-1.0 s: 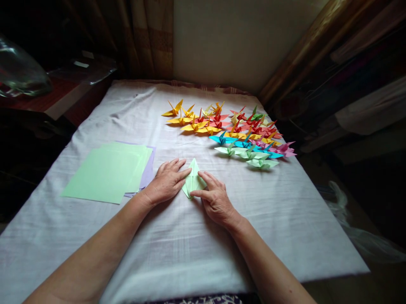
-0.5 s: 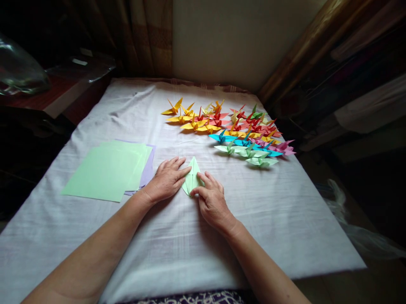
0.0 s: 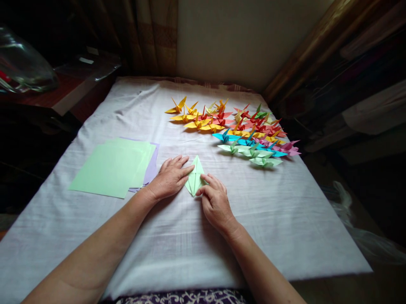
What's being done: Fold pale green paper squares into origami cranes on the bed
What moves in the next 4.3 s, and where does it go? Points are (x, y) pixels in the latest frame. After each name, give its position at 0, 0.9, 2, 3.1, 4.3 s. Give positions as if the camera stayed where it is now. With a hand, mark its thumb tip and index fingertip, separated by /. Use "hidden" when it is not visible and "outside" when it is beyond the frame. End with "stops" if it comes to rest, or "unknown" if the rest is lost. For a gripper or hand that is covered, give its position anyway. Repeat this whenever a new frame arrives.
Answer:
partly folded pale green paper crane: (195, 177) (194, 174) (192, 181) (197, 173) (192, 168)
left hand: (186, 177)/(194, 168) (191, 191)/(193, 168) (187, 191)/(192, 182) (200, 190)/(194, 180) (183, 177)/(178, 158)
right hand: (205, 195)/(195, 195) (200, 186)/(192, 182) (196, 175)/(189, 165) (213, 179)/(203, 177) (199, 165)/(206, 147)

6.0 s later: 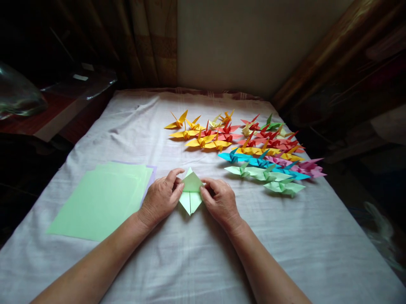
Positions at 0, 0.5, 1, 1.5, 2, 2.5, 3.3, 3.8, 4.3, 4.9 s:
partly folded pale green paper crane: (190, 192) (193, 191) (191, 190) (190, 191) (190, 190) (191, 195) (190, 194) (187, 196) (185, 201) (186, 203)
left hand: (182, 184)/(184, 172) (184, 188)/(194, 185) (188, 185)/(191, 181) (184, 184)/(188, 184) (187, 185)/(189, 179) (186, 188)/(196, 185) (187, 187)/(187, 174) (186, 181)/(186, 176) (188, 178)/(188, 178) (191, 180)/(188, 188)
right hand: (203, 188)/(200, 183) (208, 183)/(205, 187) (205, 186)/(200, 188) (202, 192)/(198, 190) (205, 186)/(196, 191) (201, 193)/(198, 193) (202, 192)/(202, 196) (201, 191)/(194, 195) (194, 196)/(192, 197) (197, 197)/(194, 200)

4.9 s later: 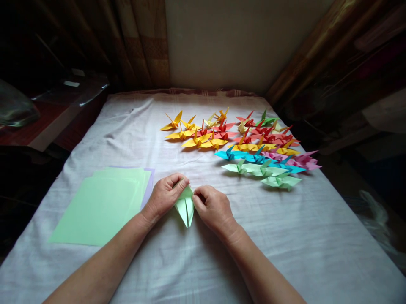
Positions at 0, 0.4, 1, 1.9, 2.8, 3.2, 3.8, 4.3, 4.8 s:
partly folded pale green paper crane: (185, 203) (185, 202) (183, 201) (184, 196) (183, 190) (187, 192) (187, 195) stops
left hand: (189, 181)/(187, 188) (186, 182)/(184, 171) (171, 201)/(175, 198) (171, 200)/(174, 199) (170, 185)/(177, 191) (181, 186)/(183, 189) (180, 189)/(182, 193) (179, 191)/(182, 194) (179, 192)/(181, 196)
right hand: (196, 196)/(193, 200) (196, 196)/(196, 199) (197, 195)/(197, 200) (197, 196)/(196, 198) (195, 188)/(192, 192) (195, 188)/(192, 190) (194, 188)/(189, 182) (190, 176)/(189, 178) (191, 173)/(190, 180)

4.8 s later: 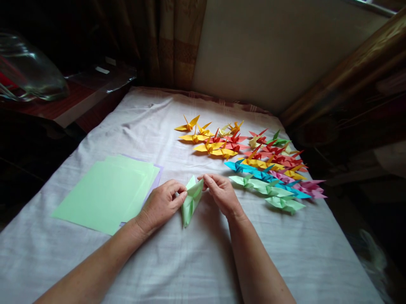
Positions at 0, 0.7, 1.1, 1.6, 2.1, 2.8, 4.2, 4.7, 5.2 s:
left hand: (184, 193)/(185, 197) (184, 195)/(186, 188) (192, 242)/(198, 207) (191, 250)/(193, 216) (187, 255)/(195, 216) (178, 227)/(191, 222) (188, 222)/(183, 224) (183, 202)/(194, 198) (183, 201)/(192, 198)
right hand: (201, 177)/(197, 183) (199, 173)/(201, 178) (197, 174)/(200, 180) (197, 173)/(200, 179) (198, 173)/(200, 178) (197, 173)/(200, 177) (198, 172)/(199, 177) (198, 173)/(199, 176) (206, 196)/(202, 196)

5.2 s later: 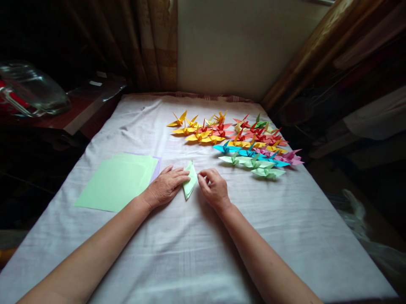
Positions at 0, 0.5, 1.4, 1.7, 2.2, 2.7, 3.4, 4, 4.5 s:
left hand: (182, 182)/(190, 180) (189, 188)/(192, 183) (188, 190)/(195, 181) (188, 190)/(196, 182) (191, 200)/(201, 191) (193, 201)/(201, 192) (192, 201)/(199, 187) (188, 196)/(194, 180) (187, 184)/(190, 169)
right hand: (200, 175)/(197, 177) (202, 196)/(202, 197) (203, 199)/(205, 194) (207, 195)/(206, 200) (206, 196)/(204, 199) (206, 200)/(201, 194) (203, 202)/(199, 196) stops

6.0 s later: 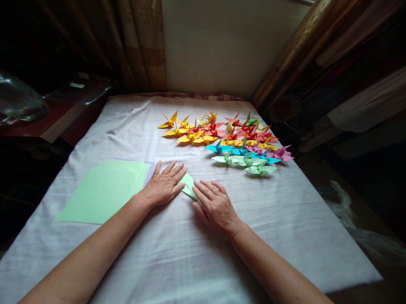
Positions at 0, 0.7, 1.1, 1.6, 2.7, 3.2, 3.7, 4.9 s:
left hand: (183, 184)/(187, 170) (181, 182)/(186, 170) (179, 177)/(183, 163) (179, 181)/(181, 169) (183, 192)/(186, 180) (181, 189)/(185, 180) (183, 188)/(185, 184) (183, 187)/(187, 187)
right hand: (193, 201)/(189, 189) (193, 226)/(188, 198) (193, 227)/(188, 199) unknown

